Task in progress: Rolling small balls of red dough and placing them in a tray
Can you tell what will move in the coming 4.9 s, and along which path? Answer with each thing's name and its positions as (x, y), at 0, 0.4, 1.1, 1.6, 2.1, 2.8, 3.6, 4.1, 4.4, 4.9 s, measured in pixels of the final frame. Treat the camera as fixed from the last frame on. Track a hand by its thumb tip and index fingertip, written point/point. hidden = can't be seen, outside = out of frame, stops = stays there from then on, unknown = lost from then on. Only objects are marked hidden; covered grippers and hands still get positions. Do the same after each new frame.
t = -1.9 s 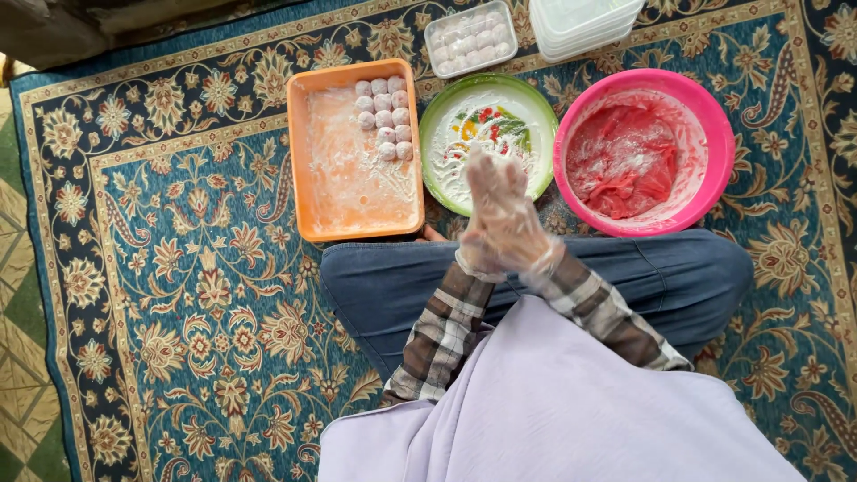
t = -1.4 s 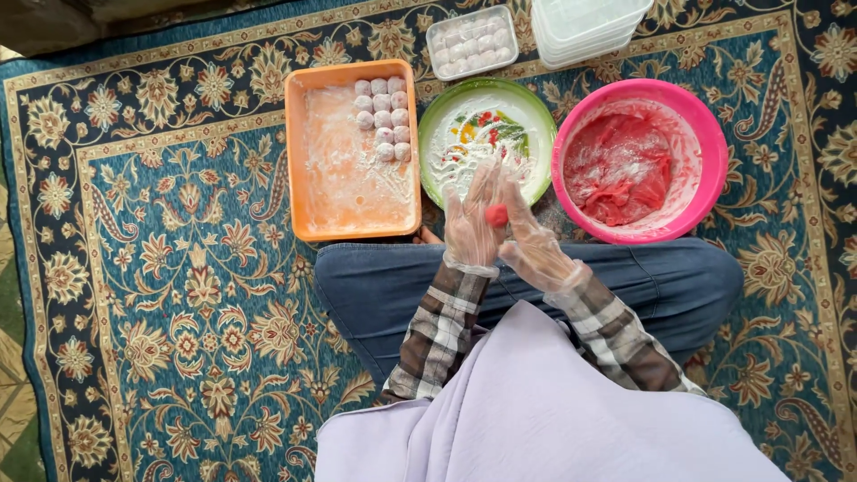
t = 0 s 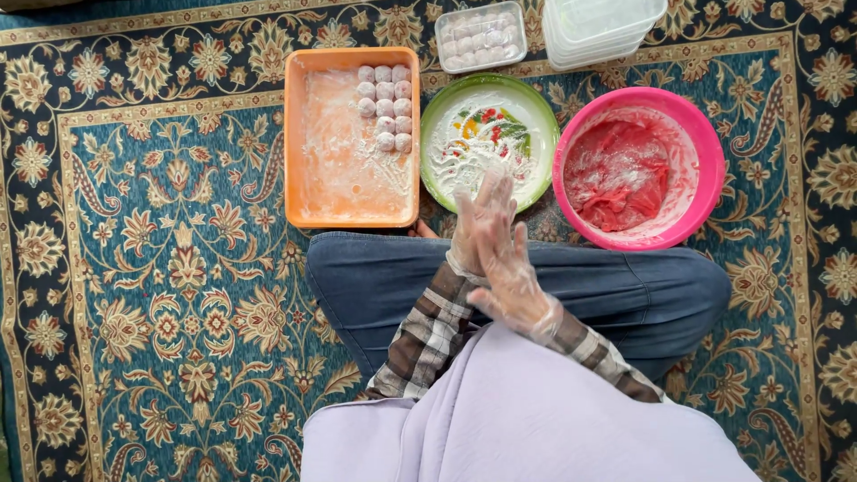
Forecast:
small red dough ball: hidden (487, 218) (487, 209) (492, 213) (498, 216) (502, 197) (501, 181) (501, 181) (508, 179) hidden
left hand: (446, 189)/(490, 164) (450, 189)/(496, 165) (423, 209)/(469, 174) (439, 206)/(488, 182) (446, 208)/(478, 182) (404, 202)/(434, 180) (467, 201)/(455, 190) (508, 185)/(497, 185) (509, 182)/(499, 178) (517, 184)/(512, 178)
right hand: (473, 301)/(480, 222) (490, 259)/(500, 180) (475, 221)/(490, 167) (453, 300)/(462, 231) (482, 237)/(501, 176) (513, 190)/(504, 181) (592, 178)/(578, 164) (627, 192)/(613, 179) stops

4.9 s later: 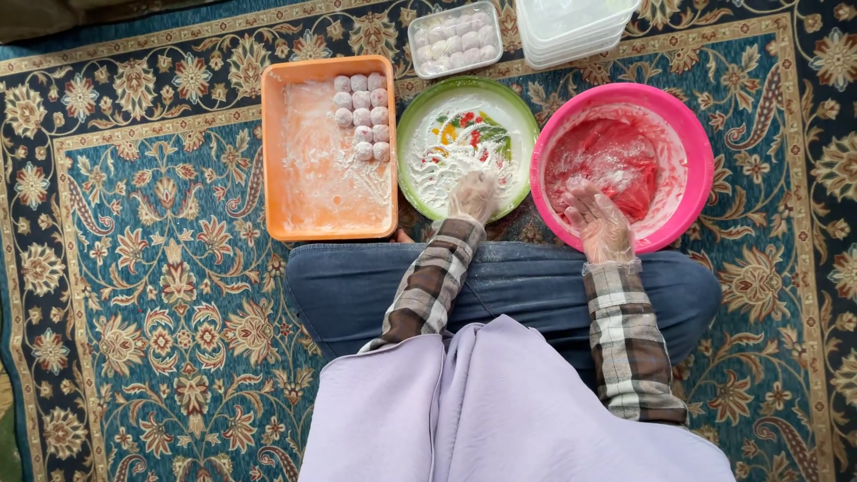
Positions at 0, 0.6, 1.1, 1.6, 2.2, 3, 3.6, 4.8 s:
left hand: (495, 192)/(489, 186) (470, 186)/(457, 178) (467, 180)/(456, 173) (456, 177)/(454, 177) (427, 193)/(426, 183) (414, 202)/(412, 192) (416, 201)/(411, 189) (460, 177)/(457, 178)
right hand: (600, 199)/(587, 184) (598, 199)/(585, 183) (595, 199)/(583, 183) (587, 200)/(580, 184) (464, 189)/(463, 186) (426, 198)/(439, 170) (453, 176)/(452, 171) (490, 200)/(497, 190)

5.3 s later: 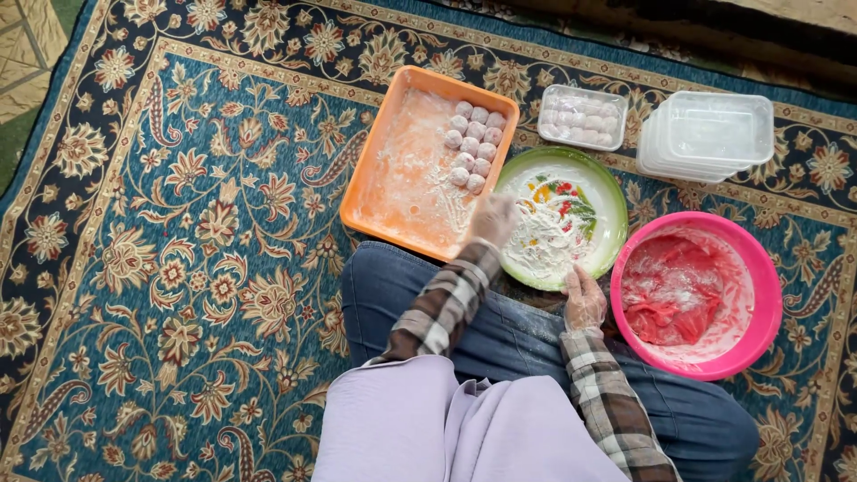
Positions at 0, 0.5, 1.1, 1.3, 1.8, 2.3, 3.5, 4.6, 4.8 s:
left hand: (515, 218)/(513, 208) (442, 155)/(425, 146) (456, 148)/(448, 151) (454, 145)/(448, 152) (456, 146)/(446, 139) (438, 158)/(423, 147) (683, 305)/(678, 289) (661, 308)/(656, 288) (660, 310)/(655, 291)
right hand: (570, 274)/(577, 265) (571, 269)/(576, 261) (568, 265)/(574, 258) (569, 266)/(574, 257) (567, 264)/(573, 256) (561, 264)/(565, 256) (686, 326)/(711, 304) (671, 319)/(677, 314) (673, 316)/(696, 298)

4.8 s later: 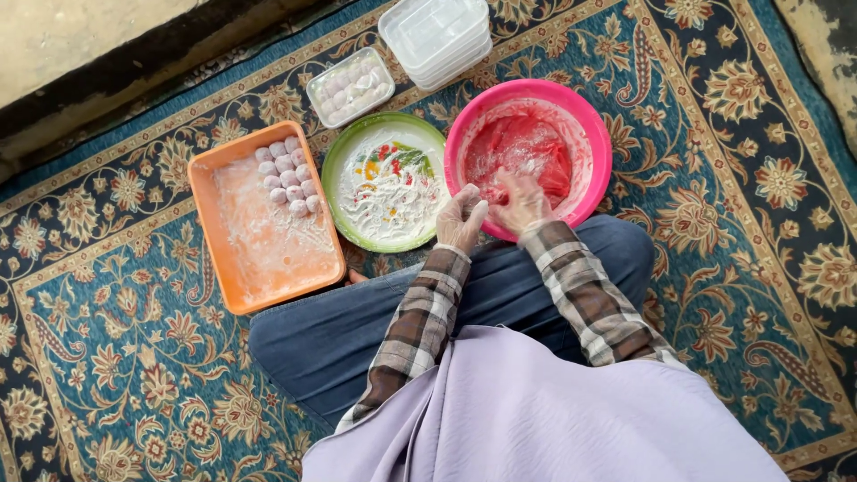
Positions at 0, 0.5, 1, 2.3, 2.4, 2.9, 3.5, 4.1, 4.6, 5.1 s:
stretchy piece of red dough: (497, 195) (502, 202) (502, 213) (538, 180) (525, 173) (406, 238) (366, 254) (361, 255) (382, 248) (357, 250)
left hand: (487, 205)/(477, 192) (486, 208)/(475, 192) (482, 210)/(474, 196) (486, 209)/(481, 198) (477, 203)/(479, 200) (422, 241)/(422, 232) (385, 264)/(362, 235) (364, 262)/(358, 253) (361, 264)/(353, 257) (358, 258)/(359, 237)
right hand: (490, 205)/(498, 177) (507, 198)/(504, 188) (500, 215)/(499, 204) (541, 182)/(554, 172) (531, 185)/(533, 158) (420, 254)/(407, 222) (380, 259)/(382, 215) (359, 264)/(360, 249) (403, 236)/(405, 220) (375, 276)/(355, 232)

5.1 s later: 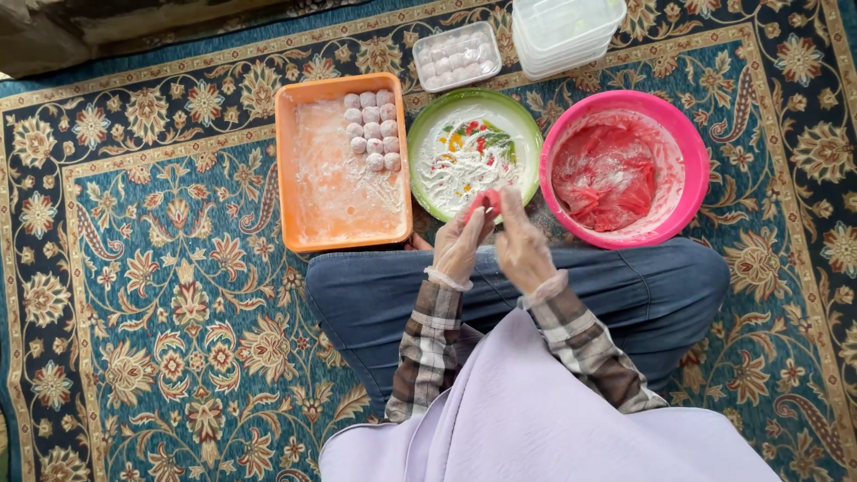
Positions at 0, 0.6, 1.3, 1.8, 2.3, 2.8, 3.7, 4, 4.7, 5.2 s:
stretchy piece of red dough: (487, 202) (486, 232) (510, 233) (507, 237) (501, 238) (506, 238) (508, 238) (509, 232) (493, 221) (503, 226)
left hand: (485, 210)/(484, 192) (500, 238)/(498, 217) (503, 237)/(503, 228) (503, 231)/(502, 228) (510, 235)/(507, 230) (513, 239)/(504, 233) (522, 242)/(510, 232) (498, 232)/(489, 228) (480, 210)/(492, 207) (514, 238)/(495, 209)
right hand: (502, 231)/(499, 182) (479, 247)/(476, 214) (530, 235)/(533, 218) (525, 242)/(516, 215) (508, 250)/(508, 237) (530, 242)/(534, 228) (534, 239)/(536, 224) (550, 238)/(552, 223) (577, 209)/(588, 180) (505, 239)/(515, 194)

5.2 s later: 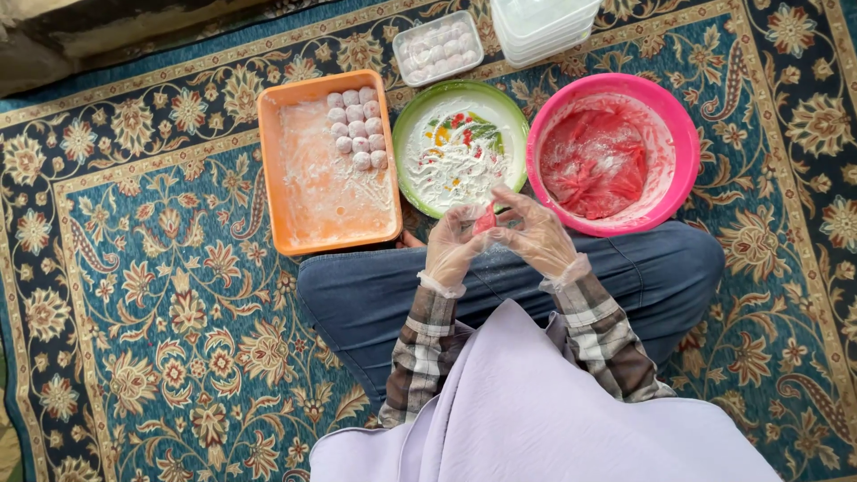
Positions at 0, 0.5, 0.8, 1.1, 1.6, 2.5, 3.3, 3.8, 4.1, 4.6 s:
stretchy piece of red dough: (485, 220) (484, 224) (486, 225) (488, 223) (493, 221) (468, 208) (495, 225) (499, 216) (479, 203) (484, 214)
left hand: (497, 231)/(477, 203) (489, 234)/(465, 209) (484, 228)/(471, 213) (486, 229)/(473, 216) (464, 226)/(458, 221) (475, 214)/(469, 201) (485, 230)/(478, 222) (481, 221)/(474, 217) (477, 209)/(476, 196) (489, 222)/(481, 205)
right hand: (487, 234)/(495, 187) (488, 229)/(490, 208) (474, 236)/(480, 207) (483, 227)/(488, 212) (516, 221)/(520, 202) (496, 213)/(494, 182) (506, 220)/(509, 207) (525, 209)/(526, 196) (493, 228)/(486, 194) (481, 222)/(484, 201)

